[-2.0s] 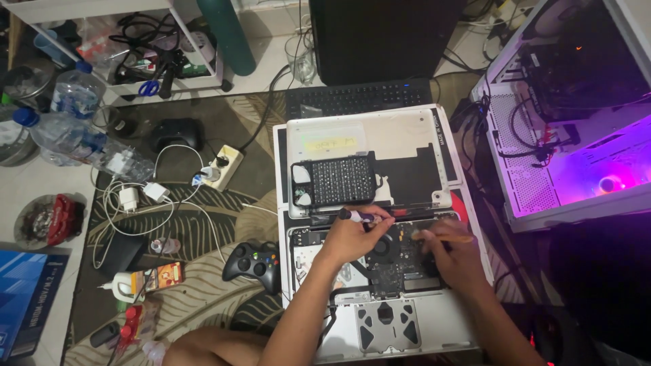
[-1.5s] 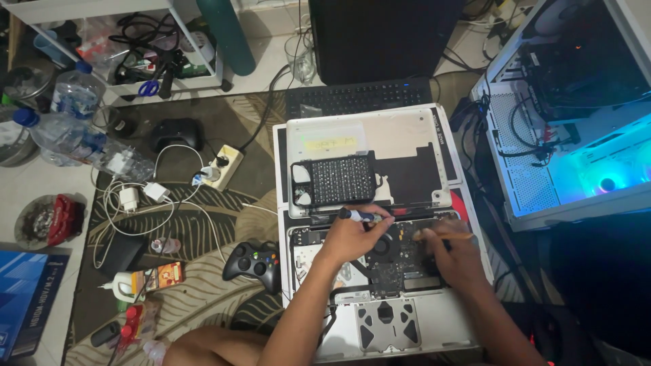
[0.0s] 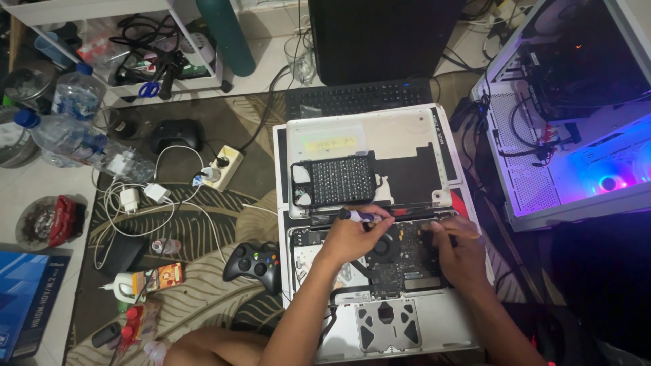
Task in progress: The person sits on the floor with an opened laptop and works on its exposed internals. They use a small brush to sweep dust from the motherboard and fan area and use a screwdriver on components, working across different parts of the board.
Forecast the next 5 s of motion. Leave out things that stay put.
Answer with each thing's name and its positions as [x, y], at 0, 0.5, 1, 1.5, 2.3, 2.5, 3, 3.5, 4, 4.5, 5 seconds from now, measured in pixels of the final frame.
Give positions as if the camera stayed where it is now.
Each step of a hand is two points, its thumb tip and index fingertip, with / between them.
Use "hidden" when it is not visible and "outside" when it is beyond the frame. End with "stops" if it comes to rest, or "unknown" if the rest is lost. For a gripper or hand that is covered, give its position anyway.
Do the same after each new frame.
small brush with orange handle: [452, 231] [452, 229] [467, 229] [488, 232] [480, 238] [482, 241] [478, 243] [484, 242] [457, 234] [425, 238] [477, 249]
silver and black screwdriver: [362, 217] [362, 217] [363, 217] [362, 217] [349, 233] [334, 237] stops
left hand: [387, 226]/[389, 223] [386, 225]/[389, 221] [389, 225]/[390, 222] [387, 225]/[388, 221] [380, 229]/[383, 221] [363, 238]/[365, 235] [369, 237]/[369, 231] [369, 238]/[368, 234] stops
right hand: [432, 222]/[435, 243] [436, 225]/[435, 241] [446, 226]/[446, 242] [466, 222]/[461, 239] [463, 229]/[458, 244] [466, 228]/[461, 241] [461, 232]/[455, 241] [464, 232]/[462, 248] [436, 228]/[438, 243] [400, 242]/[408, 258] [459, 242]/[455, 257]

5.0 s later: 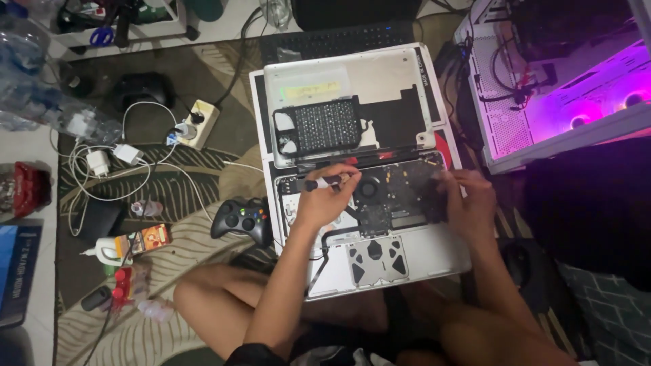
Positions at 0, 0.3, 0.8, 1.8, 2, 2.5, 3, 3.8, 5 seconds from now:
small brush with orange handle: [461, 180] [465, 197] [459, 199] [412, 203] [405, 211] [394, 227] [393, 221] [416, 207] [439, 191]
right hand: [445, 175]/[440, 189] [449, 187]/[445, 201] [442, 190]/[445, 202] [394, 204]/[396, 213] [385, 212]/[392, 225] [374, 232]/[378, 234] [380, 233]/[385, 240] [399, 213]/[403, 228] [417, 190]/[421, 206]

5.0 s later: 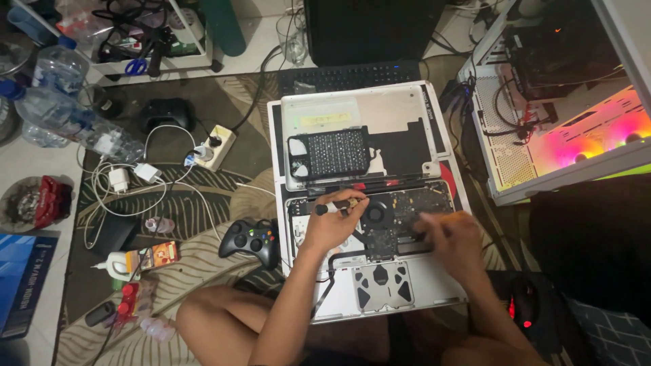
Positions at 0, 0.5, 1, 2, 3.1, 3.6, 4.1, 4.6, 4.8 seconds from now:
small brush with orange handle: [441, 220] [438, 223] [447, 222] [459, 231] [476, 229] [494, 229] [487, 226] [456, 231] [482, 221]
right hand: [420, 218]/[424, 234] [421, 221]/[418, 240] [428, 217]/[428, 235] [439, 230]/[444, 250] [458, 226]/[456, 246] [475, 222]/[474, 247] [470, 222]/[464, 239] [442, 235]/[443, 243] [467, 215]/[467, 223]

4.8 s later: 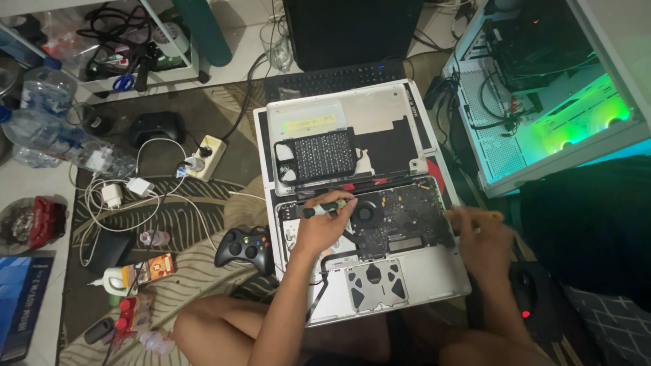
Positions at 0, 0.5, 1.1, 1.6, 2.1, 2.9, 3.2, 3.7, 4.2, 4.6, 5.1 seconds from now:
small brush with orange handle: [473, 215] [470, 218] [448, 216] [447, 216] [457, 215] stops
right hand: [458, 210]/[459, 217] [449, 207]/[446, 210] [432, 210]/[430, 216] [431, 209]/[429, 225] [443, 206]/[436, 222] [445, 205]/[441, 214] stops

